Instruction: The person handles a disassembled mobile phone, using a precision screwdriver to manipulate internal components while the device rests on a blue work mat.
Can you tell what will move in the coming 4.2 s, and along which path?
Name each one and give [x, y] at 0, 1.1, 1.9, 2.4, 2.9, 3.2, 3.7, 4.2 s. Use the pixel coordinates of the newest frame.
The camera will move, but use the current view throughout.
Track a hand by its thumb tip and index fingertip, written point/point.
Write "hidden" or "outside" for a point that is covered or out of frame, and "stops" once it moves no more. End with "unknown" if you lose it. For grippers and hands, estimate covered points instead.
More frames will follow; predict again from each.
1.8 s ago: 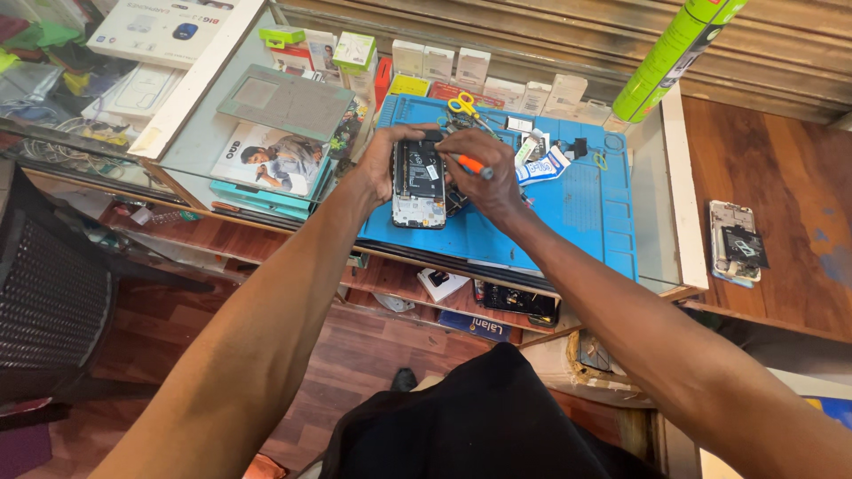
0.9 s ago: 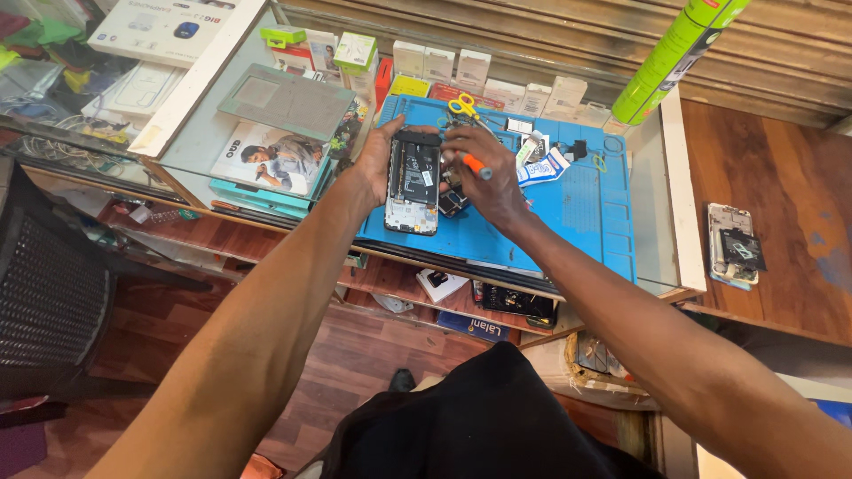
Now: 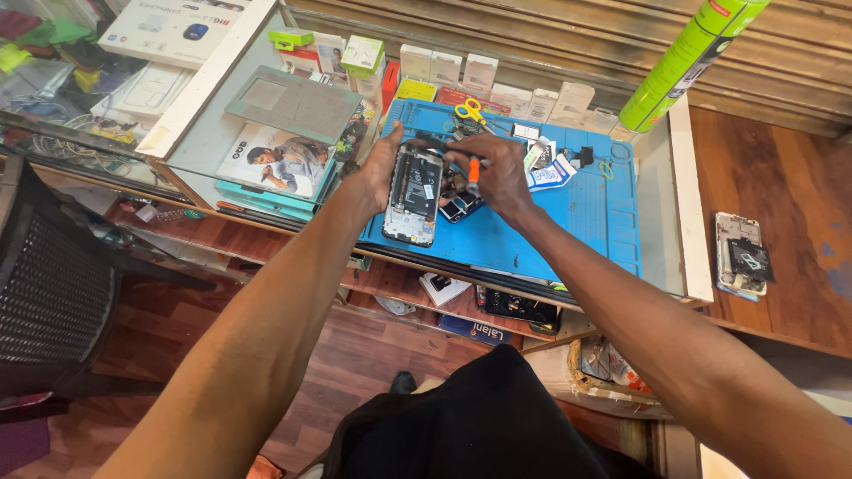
opened phone with exposed battery: [414, 194] [408, 150] [435, 173] [428, 150] [415, 123] stops
small orange screwdriver: [474, 169] [484, 152] [500, 130] [498, 147] [482, 163] [478, 168] stops
left hand: [395, 119]/[437, 145] [358, 116]/[387, 96] [439, 182]/[457, 164] [440, 162]/[446, 144] [431, 131]/[428, 116] [433, 132]/[424, 122] stops
right hand: [449, 158]/[449, 142] [460, 146]/[443, 148] [474, 110]/[466, 121] [471, 134]/[460, 130] [452, 163]/[455, 154] [449, 171]/[454, 163] [446, 165]/[454, 159] [447, 165]/[453, 161]

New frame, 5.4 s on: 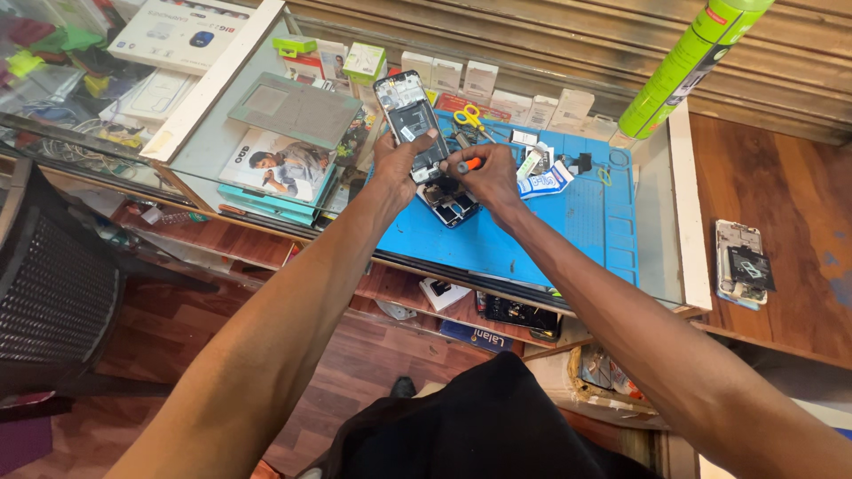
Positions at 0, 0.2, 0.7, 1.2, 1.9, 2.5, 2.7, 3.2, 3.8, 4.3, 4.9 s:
opened phone with exposed battery: [411, 126] [409, 128] [414, 134] [426, 140] [414, 149] [396, 147] [397, 142] [408, 122] [416, 166] [419, 182] [419, 194]
small orange screwdriver: [471, 164] [470, 164] [473, 158] [466, 156] [484, 141] [461, 171] [472, 149] [487, 154] [494, 142] [486, 153] [481, 162]
left hand: [436, 134]/[427, 127] [434, 136]/[423, 125] [438, 151]/[427, 131] [446, 170]/[433, 136] [427, 139]/[416, 135] [370, 122]/[395, 129] [393, 126]/[399, 122] [413, 122]/[399, 104] [363, 95]/[432, 133] [433, 163]/[445, 121] [444, 175]/[447, 144]
right hand: [442, 166]/[449, 167] [440, 166]/[450, 165] [447, 155]/[448, 136] [442, 154]/[449, 128] [456, 139]/[459, 134] [457, 174]/[452, 162] [454, 151]/[455, 149] [457, 146]/[449, 144] [459, 133]/[444, 137] [455, 146]/[455, 136] [453, 160]/[451, 147]

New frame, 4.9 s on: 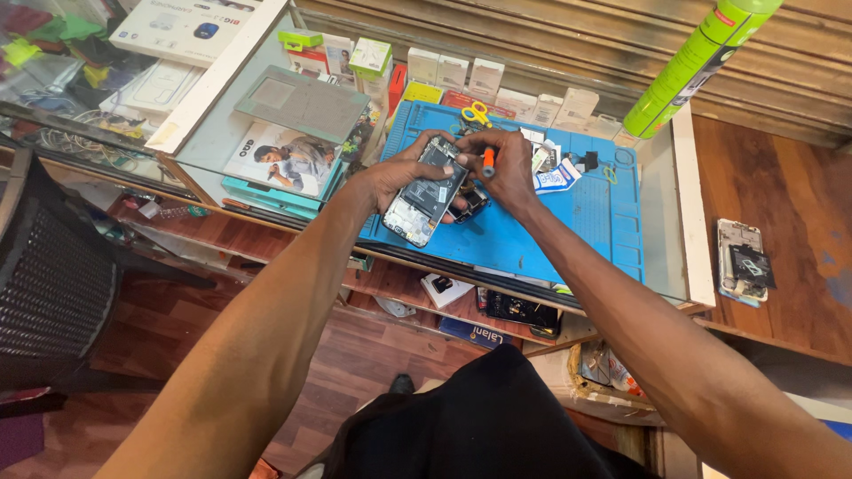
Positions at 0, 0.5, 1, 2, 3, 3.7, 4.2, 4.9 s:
small orange screwdriver: [489, 160] [487, 160] [507, 144] [478, 147] [476, 149] [494, 151] [526, 166] hidden
left hand: [452, 172]/[454, 142] [449, 171]/[453, 141] [437, 154]/[440, 136] [437, 150]/[437, 145] [443, 158]/[439, 154] [435, 152]/[437, 148] stops
right hand: [460, 158]/[458, 144] [461, 156]/[460, 143] [507, 111]/[500, 136] [460, 150]/[463, 138] [459, 150]/[460, 140] [476, 152]/[480, 143] [512, 160]/[523, 158] [495, 175]/[508, 166]

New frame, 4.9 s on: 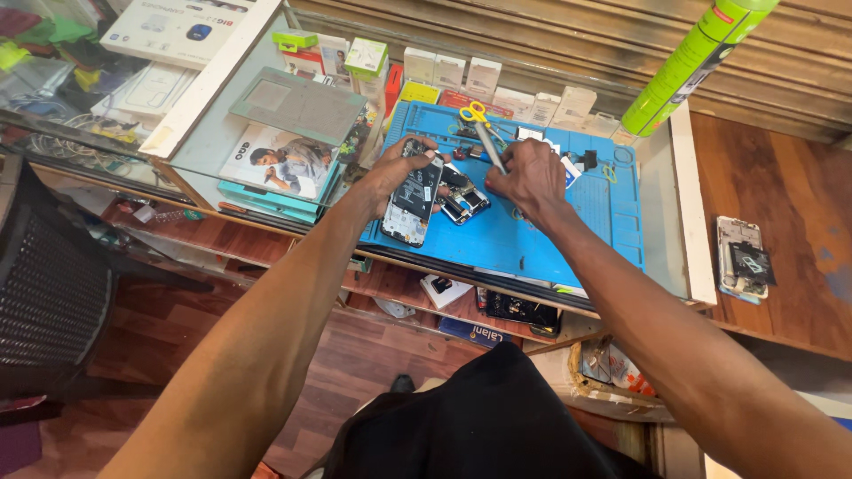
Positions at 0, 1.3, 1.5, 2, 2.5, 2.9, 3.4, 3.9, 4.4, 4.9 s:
opened phone with exposed battery: [413, 194] [426, 194] [425, 193] [426, 194] [428, 195] [435, 189] [433, 191] [428, 195] stops
long grey precision screwdriver: [497, 161] [526, 108] [516, 109] [515, 111] [510, 115] [522, 112] [520, 116] [512, 117] stops
left hand: [433, 153]/[434, 149] [449, 156]/[448, 147] [446, 151]/[448, 146] [448, 145]/[450, 145] [452, 150]/[452, 149] [454, 142]/[454, 135] [454, 148]/[453, 140] [453, 151]/[454, 146] [450, 155]/[449, 144] [450, 158]/[444, 147]
right hand: [492, 174]/[505, 164] [507, 107]/[527, 93] [497, 112]/[516, 95] [495, 115]/[512, 100] [487, 121]/[504, 104] [502, 113]/[521, 99] [495, 117]/[517, 98] [489, 120]/[510, 102] [484, 118]/[502, 104] [485, 119]/[503, 106]

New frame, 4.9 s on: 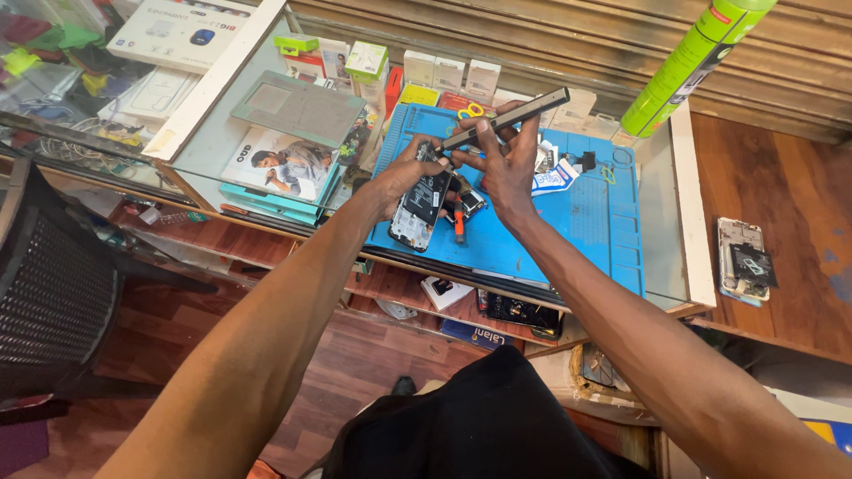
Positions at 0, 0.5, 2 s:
long grey precision screwdriver: [506, 118] [506, 119] [516, 140]
left hand: [448, 161]/[442, 150] [448, 162]/[441, 150] [433, 179]/[446, 172]
right hand: [483, 122]/[501, 109] [482, 123]/[500, 108] [497, 143]/[515, 128]

